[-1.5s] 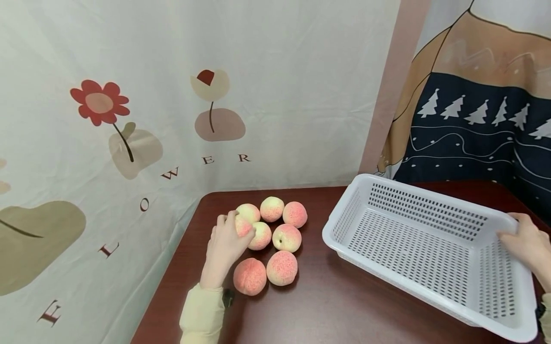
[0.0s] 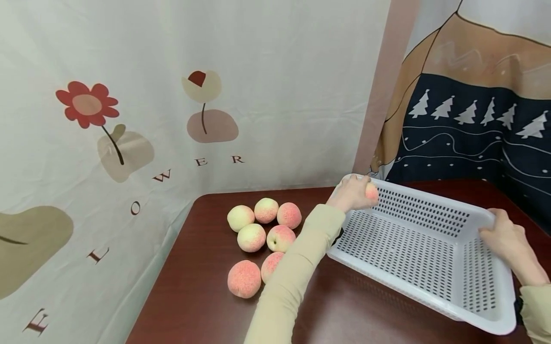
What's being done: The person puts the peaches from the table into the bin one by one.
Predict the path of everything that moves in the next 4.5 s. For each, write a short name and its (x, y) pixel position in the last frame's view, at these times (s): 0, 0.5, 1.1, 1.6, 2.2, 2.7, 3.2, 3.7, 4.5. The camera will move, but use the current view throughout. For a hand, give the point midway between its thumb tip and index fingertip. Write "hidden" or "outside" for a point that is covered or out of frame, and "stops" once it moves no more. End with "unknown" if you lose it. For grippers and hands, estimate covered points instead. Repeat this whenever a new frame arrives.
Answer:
yellow-pink peach: (367, 194) (362, 210) (360, 212) (357, 216) stops
left hand: (366, 190) (364, 207) (364, 205) (366, 207) (359, 191) (299, 184) (248, 203) (244, 215) (241, 212)

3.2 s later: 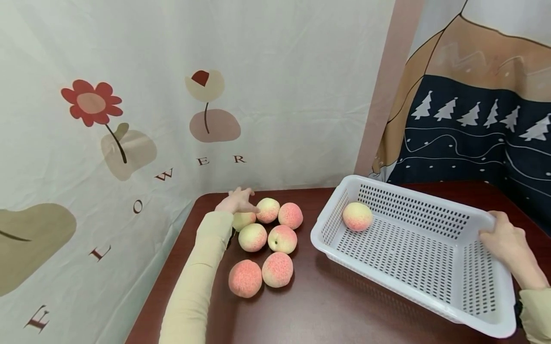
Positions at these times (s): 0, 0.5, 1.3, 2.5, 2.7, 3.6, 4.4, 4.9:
pale yellow peach: (243, 220) (242, 218) (241, 215) (288, 188) (307, 185) (368, 193) (389, 208) (390, 221)
left hand: (250, 203) (246, 215) (242, 211) (291, 185) (310, 183) (371, 194) (393, 211) (396, 224)

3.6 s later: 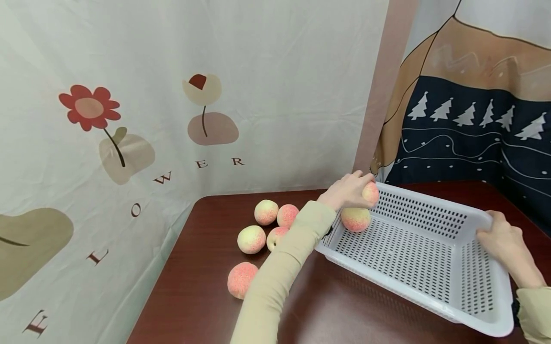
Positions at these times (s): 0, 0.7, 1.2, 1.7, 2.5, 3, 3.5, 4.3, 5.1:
pale yellow peach: (365, 194) (386, 208) (388, 221) stops
left hand: (369, 195) (390, 211) (394, 224) (392, 222) (391, 214) (390, 202) (366, 188) (312, 185) (259, 219)

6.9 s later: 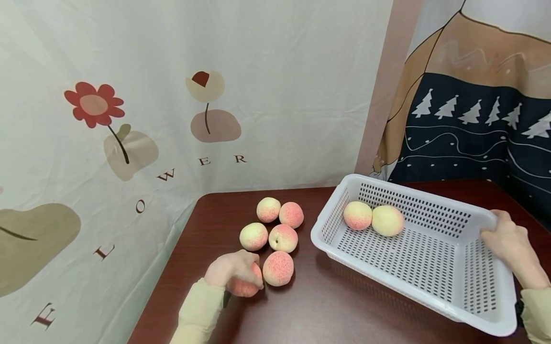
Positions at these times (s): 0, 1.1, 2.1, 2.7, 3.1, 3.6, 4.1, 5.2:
reddish-pink peach: (245, 278) (260, 257) (315, 229) (357, 226) (369, 219) (380, 219) (401, 218) (430, 236)
left hand: (250, 283) (263, 259) (320, 232) (362, 229) (375, 223) (387, 222) (408, 223) (438, 239)

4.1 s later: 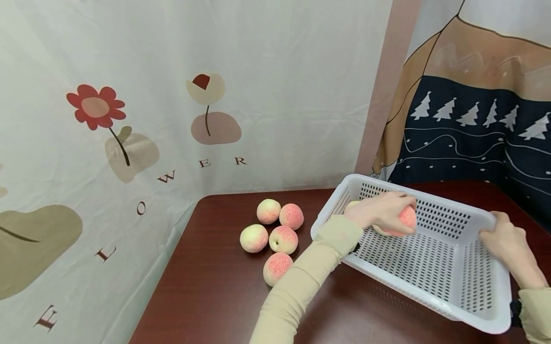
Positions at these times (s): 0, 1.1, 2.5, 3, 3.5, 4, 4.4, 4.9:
reddish-pink peach: (401, 219) (430, 236) (426, 232) stops
left hand: (408, 224) (438, 240) (433, 232) (432, 231) (428, 215) (403, 194) (365, 189) (304, 192)

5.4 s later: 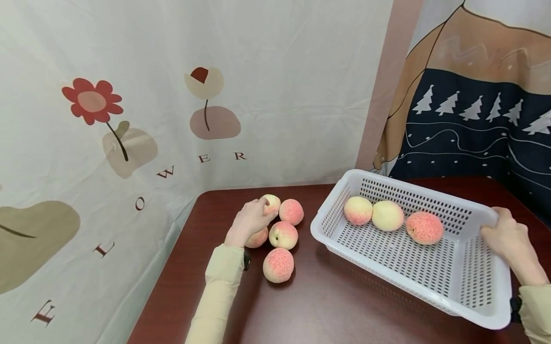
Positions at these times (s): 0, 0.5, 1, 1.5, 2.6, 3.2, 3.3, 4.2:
yellow peach with pink blush: (256, 236) (256, 236) (254, 233) (254, 233) (268, 211) (324, 211) (333, 214) (349, 230)
left hand: (266, 209) (257, 222) (256, 224) (255, 223) (271, 202) (326, 206) (335, 209) (354, 233)

